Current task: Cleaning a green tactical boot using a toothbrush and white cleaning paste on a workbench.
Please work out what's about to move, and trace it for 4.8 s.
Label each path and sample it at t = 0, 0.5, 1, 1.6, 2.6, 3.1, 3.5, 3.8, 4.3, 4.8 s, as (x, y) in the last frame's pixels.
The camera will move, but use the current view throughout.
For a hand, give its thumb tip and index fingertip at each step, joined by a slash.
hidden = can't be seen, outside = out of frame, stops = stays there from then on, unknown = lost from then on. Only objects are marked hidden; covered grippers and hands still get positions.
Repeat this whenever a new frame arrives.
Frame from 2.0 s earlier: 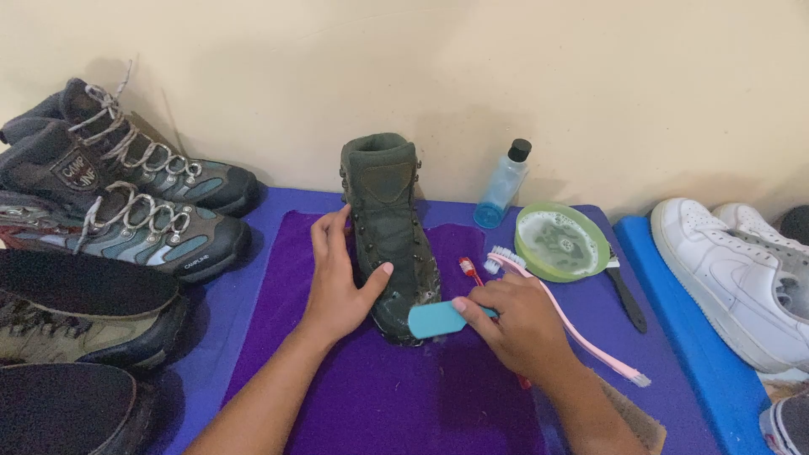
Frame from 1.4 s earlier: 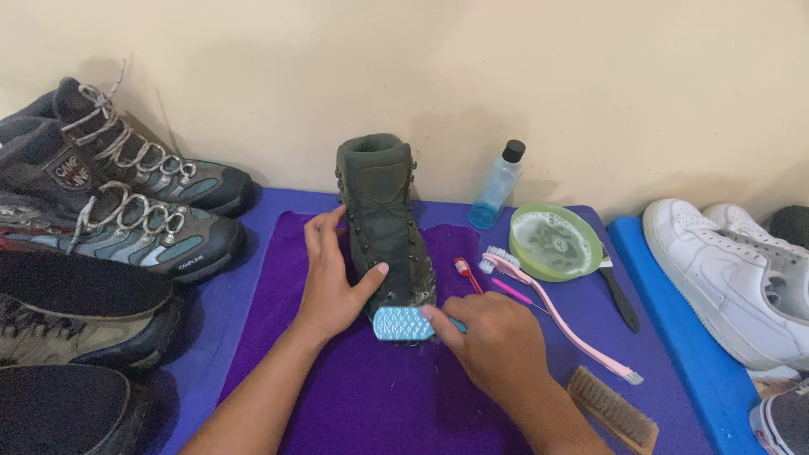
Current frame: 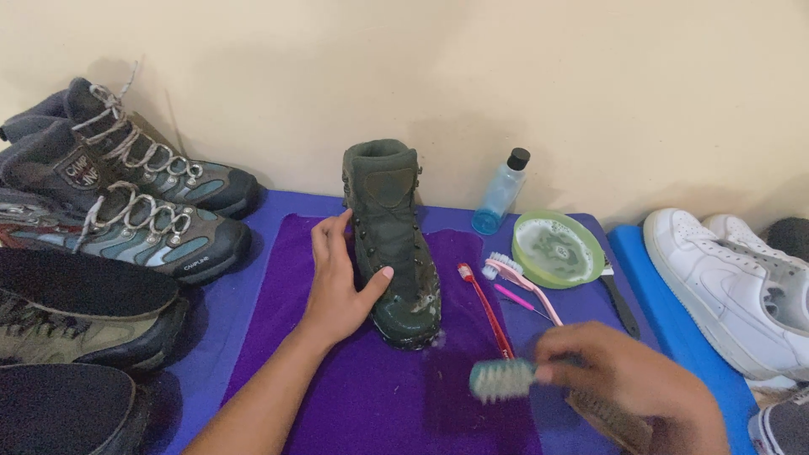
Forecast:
teal scrub brush: (516, 378) (545, 333) (536, 332) (524, 330) stops
red toothbrush: (490, 316) (490, 316) (502, 323) (512, 275) (453, 333) (475, 323) (479, 318) (463, 326) (486, 311) (490, 314)
left hand: (389, 267)/(352, 213) (388, 269)/(351, 214) (387, 268)/(352, 212) (393, 276)/(388, 272) (396, 280)/(384, 282) stops
right hand: (531, 376)/(551, 383) (585, 341)/(573, 344) (497, 344)/(516, 341) (521, 303)/(524, 290) (467, 330)/(460, 328) (484, 325)/(479, 319) (489, 317)/(480, 316) (470, 327)/(462, 325) (495, 313)/(485, 311) (487, 312)/(477, 313)

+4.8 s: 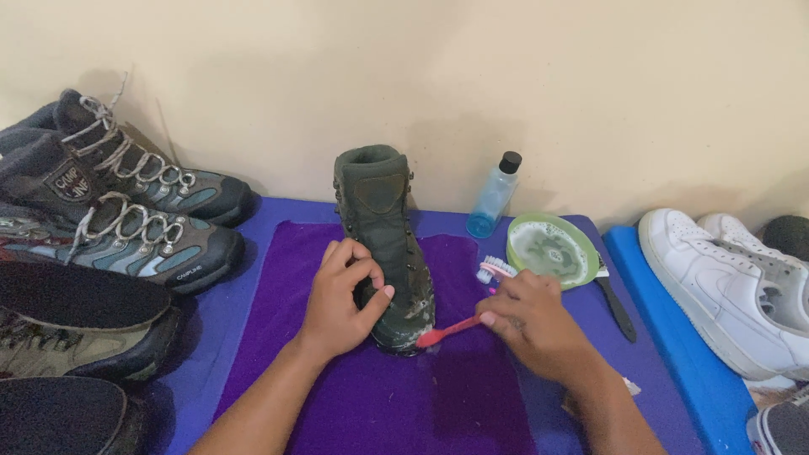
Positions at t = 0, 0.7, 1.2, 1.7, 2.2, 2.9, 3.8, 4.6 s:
red toothbrush: (473, 322) (495, 308) (493, 307) (488, 304) (467, 313) (478, 296) (466, 313) (478, 301)
right hand: (481, 316)/(472, 318) (509, 306)/(504, 312) (505, 308)/(504, 314) (498, 308)/(493, 304) (476, 317)/(473, 312) (491, 299)/(484, 299) (476, 311)/(476, 317) (489, 302)/(503, 320)

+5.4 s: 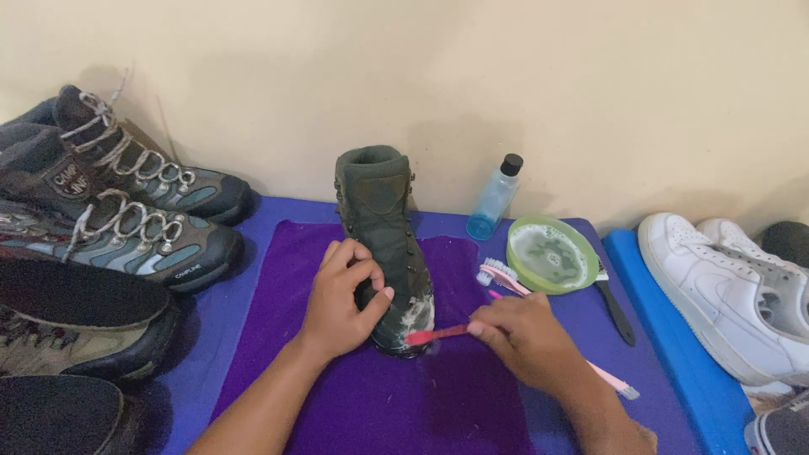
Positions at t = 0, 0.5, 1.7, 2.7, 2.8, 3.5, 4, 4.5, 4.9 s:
red toothbrush: (463, 329) (479, 306) (469, 317) (472, 321) (470, 322) (482, 299) (486, 299) (488, 296) (491, 293)
left hand: (392, 289)/(378, 289) (390, 286)/(378, 289) (391, 283)/(380, 290) (382, 272)/(379, 285) (383, 272)/(380, 284) (353, 249)/(338, 231) (335, 257)/(340, 234) (437, 262)/(361, 188) (408, 228)/(330, 184)
right hand: (471, 328)/(471, 335) (491, 307)/(507, 323) (478, 318)/(482, 324) (478, 322)/(489, 334) (481, 319)/(488, 330) (492, 302)/(508, 321) (498, 298)/(508, 315) (498, 293)/(509, 315) (503, 292)/(513, 317)

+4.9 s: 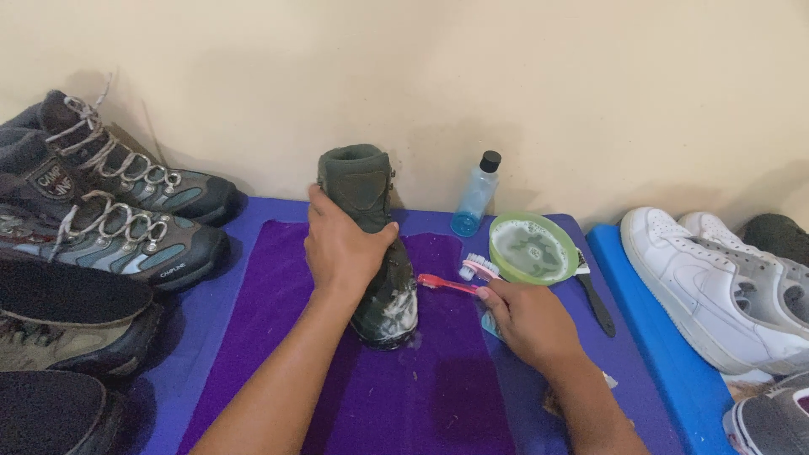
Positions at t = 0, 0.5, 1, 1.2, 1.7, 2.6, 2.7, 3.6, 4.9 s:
green tactical boot: (373, 248) (362, 241) (372, 275) (371, 274) (381, 275) stops
red toothbrush: (473, 289) (494, 282) (479, 302) (477, 295) (472, 293) (457, 315) (460, 316) (478, 308) (466, 317)
left hand: (390, 226)/(313, 184) (338, 220)/(292, 184) (347, 250)/(314, 222) (345, 249)/(315, 222) (363, 250)/(313, 223) (361, 248)/(324, 227) (363, 249)/(327, 228) (360, 249)/(323, 224) (363, 246)/(288, 223)
right hand: (484, 288)/(495, 312) (514, 280)/(517, 306) (490, 293)/(506, 315) (487, 289)/(504, 312) (479, 286)/(488, 309) (464, 311)/(469, 323) (467, 310)/(472, 322) (484, 303)/(482, 309) (473, 311)/(473, 315)

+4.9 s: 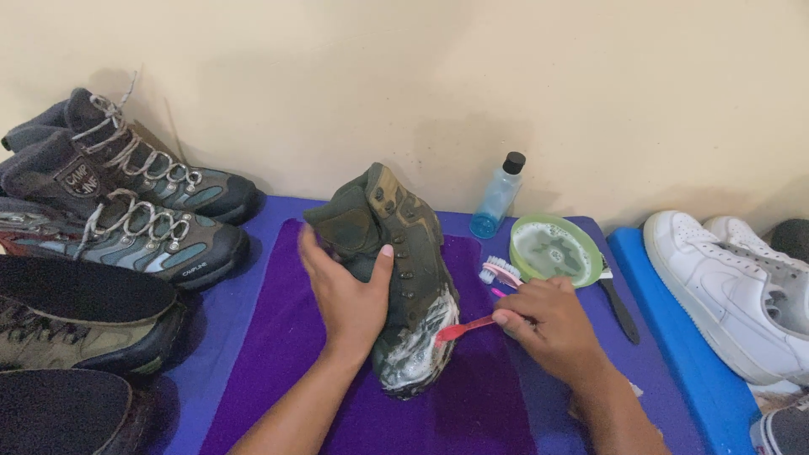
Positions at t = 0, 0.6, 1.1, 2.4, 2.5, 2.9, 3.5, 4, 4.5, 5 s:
red toothbrush: (488, 321) (495, 313) (469, 344) (474, 346) (478, 341) (469, 353) (503, 313) (497, 317) (477, 346) (482, 339)
left hand: (385, 248)/(310, 224) (399, 269)/(424, 273) (402, 270)/(426, 281) (394, 272)/(421, 282) (393, 270)/(421, 281) (393, 271)/(419, 280) (397, 271)/(424, 282) (397, 270)/(421, 280) stops
right hand: (496, 315)/(494, 319) (502, 310)/(503, 313) (474, 340)/(481, 343) (480, 335)/(485, 343) (488, 327)/(489, 335) (475, 341)/(478, 344) (513, 302)/(511, 312) (502, 311)/(505, 317) (482, 334)/(484, 341) (490, 327)/(488, 335)

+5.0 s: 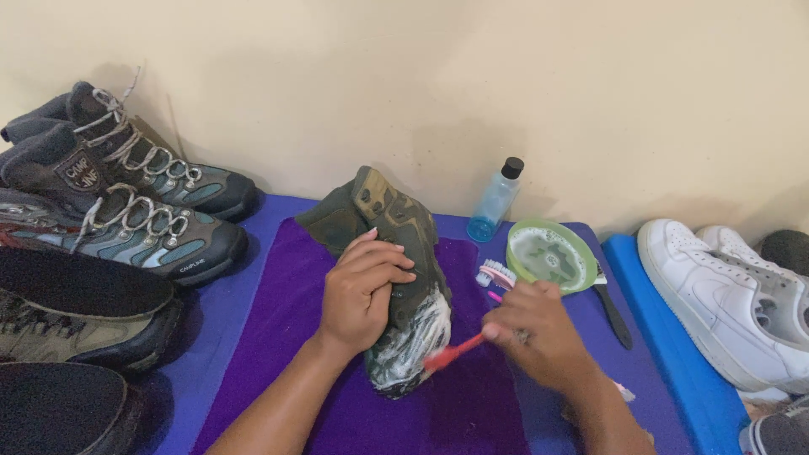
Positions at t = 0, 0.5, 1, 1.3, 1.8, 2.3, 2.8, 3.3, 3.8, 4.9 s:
red toothbrush: (477, 340) (495, 320) (494, 323) (483, 339) (499, 319) (493, 320) (467, 355) (479, 343) (490, 331) (484, 323)
right hand: (484, 328)/(482, 337) (502, 311)/(501, 319) (500, 313)/(500, 320) (489, 329)/(490, 333) (508, 308)/(511, 319) (500, 310)/(500, 321) (471, 342)/(481, 353) (481, 330)/(491, 339) (488, 316)/(506, 325) (490, 311)/(506, 322)

